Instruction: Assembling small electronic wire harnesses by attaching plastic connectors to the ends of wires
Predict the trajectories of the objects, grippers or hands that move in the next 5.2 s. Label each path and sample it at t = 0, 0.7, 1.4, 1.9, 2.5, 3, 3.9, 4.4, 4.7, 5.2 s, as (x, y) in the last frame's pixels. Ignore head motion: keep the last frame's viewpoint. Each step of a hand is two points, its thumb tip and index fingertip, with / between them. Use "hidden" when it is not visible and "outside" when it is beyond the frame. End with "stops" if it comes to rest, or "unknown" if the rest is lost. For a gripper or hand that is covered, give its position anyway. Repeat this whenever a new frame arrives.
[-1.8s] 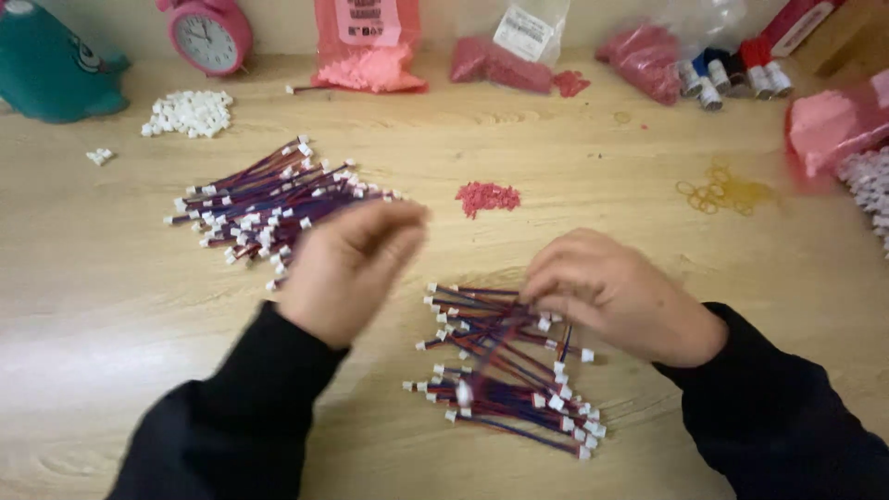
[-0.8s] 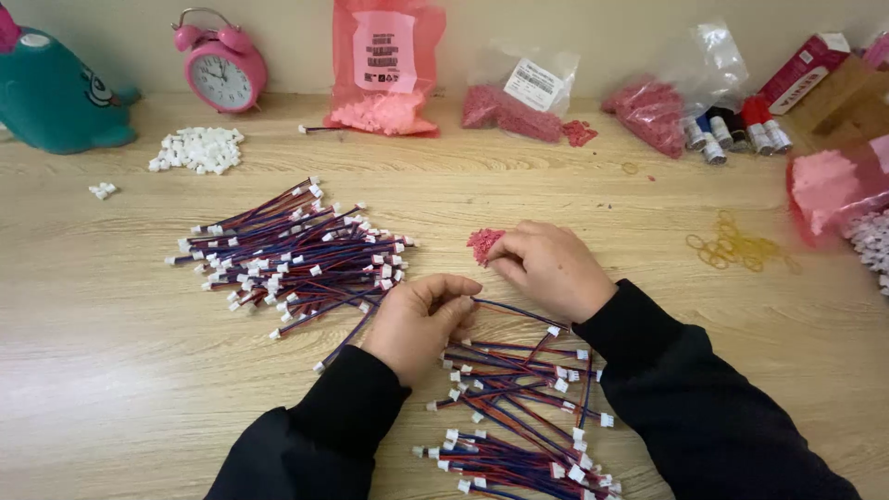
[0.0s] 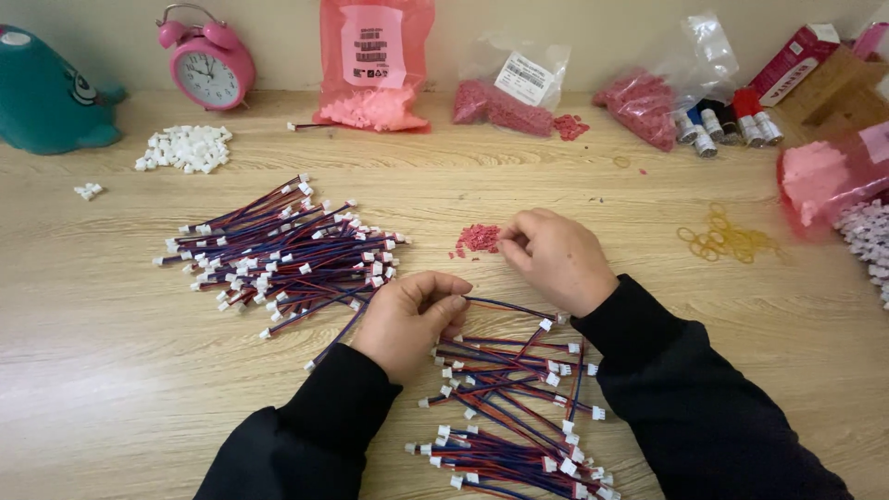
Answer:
red and blue wire with white connectors: (508, 306) (500, 289) (472, 283) (463, 280) (459, 282) (455, 282) (454, 281) (457, 282) (455, 276) (200, 267)
left hand: (463, 303)/(469, 291) (458, 291)/(459, 278) (447, 280)/(449, 268) (444, 276)/(442, 263) (442, 278)/(437, 259) (437, 277)/(432, 256) (442, 276)/(442, 260) (440, 277)/(438, 257) (448, 276)/(451, 258) (224, 250)/(222, 240)
right hand: (503, 247)/(507, 243) (493, 247)/(493, 239) (463, 278)/(459, 265) (455, 279)/(452, 273) (452, 282)/(455, 274) (451, 278)/(446, 278) (448, 281)/(446, 274) (455, 284)/(448, 271) (457, 282)/(446, 268) (527, 355)/(518, 343)

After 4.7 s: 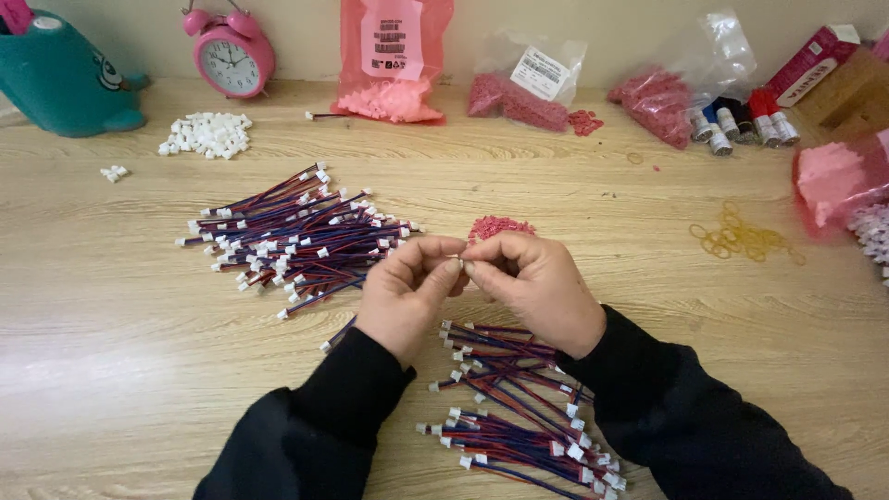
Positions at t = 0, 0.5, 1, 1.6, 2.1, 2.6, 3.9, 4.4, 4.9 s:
red and blue wire with white connectors: (468, 262) (225, 244) hidden hidden hidden hidden hidden hidden hidden
red and blue wire with white connectors: (583, 380) (583, 380) (589, 367) (616, 318) (532, 289) (499, 289) (491, 280) (491, 276) (484, 285)
left hand: (461, 263)/(464, 246) (246, 231)/(244, 222) (510, 374)/(515, 341) (517, 370)/(525, 339) (495, 297)/(495, 279) (459, 301)/(468, 289) (471, 284)/(472, 270) (461, 281)/(457, 264) (466, 286)/(462, 267)
right hand: (470, 269)/(460, 255) (536, 343)/(527, 331) (567, 313)/(556, 309) (620, 317)/(619, 319) (542, 290)/(537, 296) (487, 262)/(489, 257) (486, 293)/(478, 274) (484, 279)/(482, 272) (475, 291)/(474, 287)

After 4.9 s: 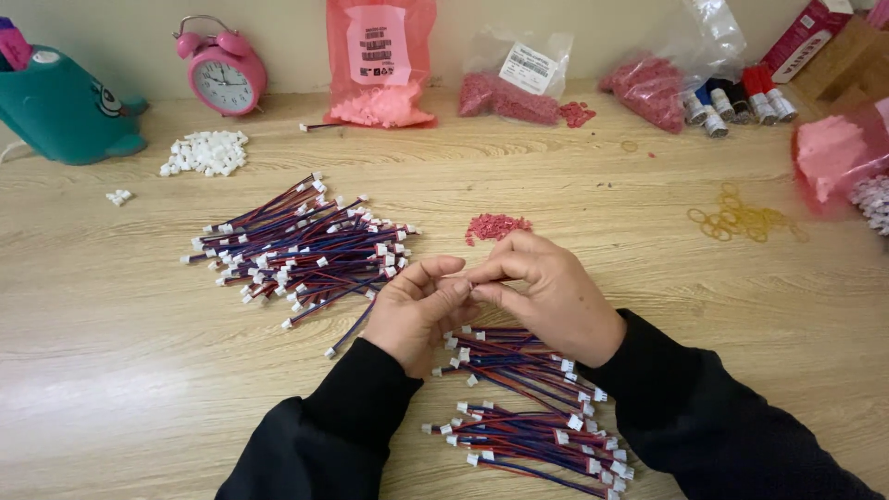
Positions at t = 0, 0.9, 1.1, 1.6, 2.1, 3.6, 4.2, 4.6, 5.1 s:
red and blue wire with white connectors: hidden hidden hidden hidden hidden (578, 285) (557, 274) (524, 271) (518, 277)
left hand: (463, 285)/(459, 267) (458, 278)/(449, 253) (470, 285)/(462, 262) (314, 236)/(314, 212) (491, 362)/(497, 337) (524, 364)/(522, 358) (503, 297)/(506, 281) (475, 281)/(477, 271) (475, 286)/(476, 275)
right hand: (470, 290)/(468, 286) (474, 284)/(465, 278) (477, 294)/(470, 285) (517, 323)/(514, 316) (543, 331)/(545, 323) (631, 262)/(620, 253) (608, 263)/(604, 248) (554, 280)/(550, 261) (555, 243)/(542, 249)

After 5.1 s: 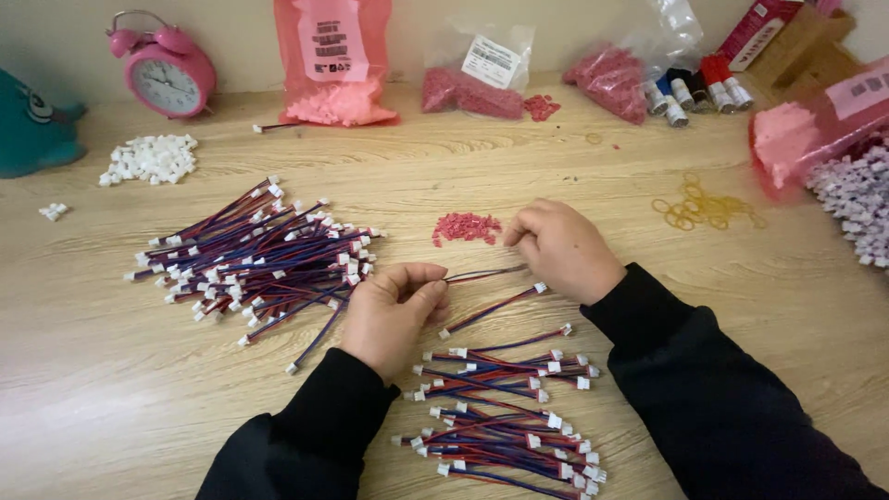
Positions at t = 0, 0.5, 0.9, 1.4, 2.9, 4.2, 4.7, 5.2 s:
red and blue wire with white connectors: (486, 274) (493, 277) (495, 282) (496, 283) (470, 256) (466, 266) stops
left hand: (443, 285)/(444, 274) (447, 278)/(453, 266) (449, 281)/(456, 269) (451, 281)/(457, 271) (439, 263)/(430, 242) (448, 269)/(438, 243) (449, 270)/(438, 240) (447, 267)/(438, 232)
right hand: (522, 238)/(509, 244) (521, 240)/(507, 242) (503, 257)/(503, 251) (499, 246)/(506, 241) (464, 262)/(457, 251) (457, 274)/(454, 265) (461, 271)/(454, 265) (455, 268)/(445, 262)

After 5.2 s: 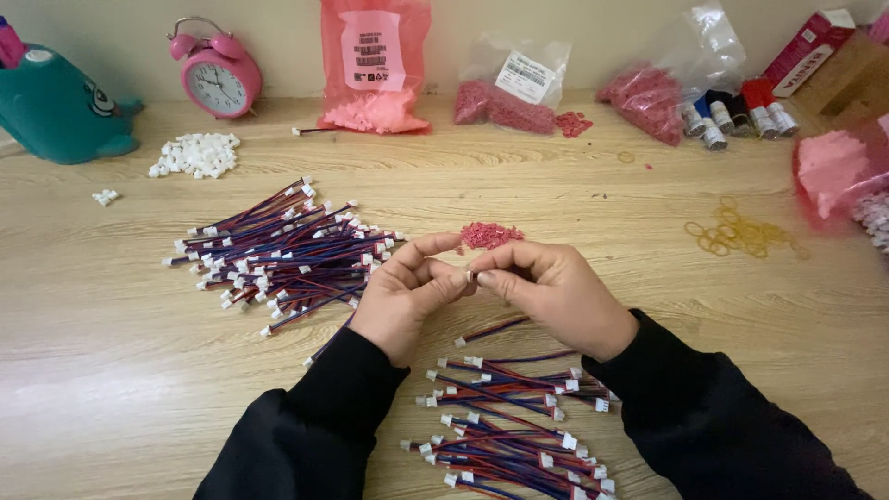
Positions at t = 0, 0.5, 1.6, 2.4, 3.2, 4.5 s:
red and blue wire with white connectors: (485, 278) (512, 272) (313, 332) stops
red and blue wire with white connectors: (501, 326) (501, 326) (519, 297) (516, 304) (519, 311) (488, 286)
left hand: (468, 275)/(461, 241) (470, 273)/(462, 229) (471, 298)/(477, 290) (467, 304)/(476, 292) (471, 302)/(476, 292) (460, 284)/(463, 276)
right hand: (476, 276)/(466, 270) (478, 279)/(470, 268) (540, 243)/(532, 241) (545, 253)/(532, 249) (538, 244)/(544, 245) (497, 266)/(489, 265)

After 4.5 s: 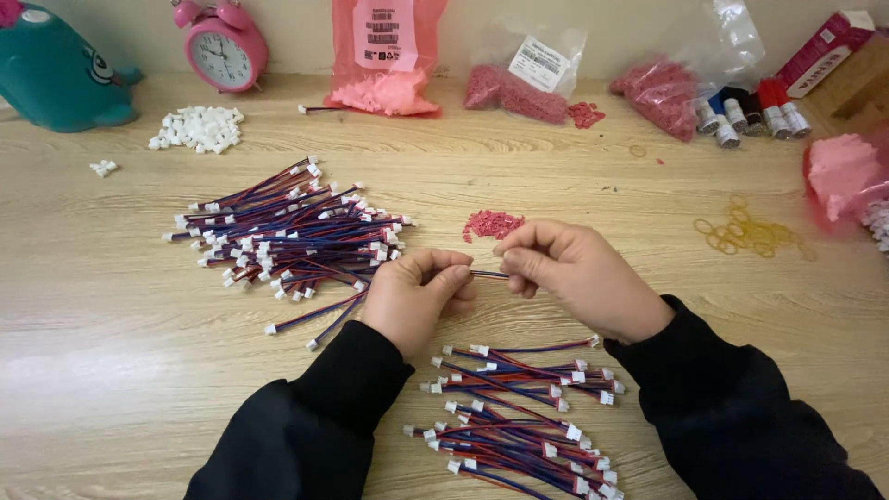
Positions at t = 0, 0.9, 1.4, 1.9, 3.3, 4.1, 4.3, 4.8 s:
red and blue wire with white connectors: (495, 275) (490, 278) (492, 264) (491, 271) (472, 232) hidden hidden hidden
red and blue wire with white connectors: (538, 349) (538, 349) (538, 349) (538, 349) (538, 349) (508, 302) (515, 305) (531, 304)
left hand: (467, 271)/(470, 263) (465, 270)/(469, 261) (462, 262)/(456, 244) (470, 267)/(465, 247) (427, 231)/(423, 204) (475, 291)/(485, 283) (480, 305)/(487, 297) (479, 296)/(484, 291)
right hand: (507, 254)/(499, 253) (492, 270)/(485, 257) (480, 269)/(477, 257) (475, 271)/(473, 261) (508, 245)/(499, 231) (527, 310)/(535, 308) (530, 296)/(529, 302) (529, 249)/(528, 244)

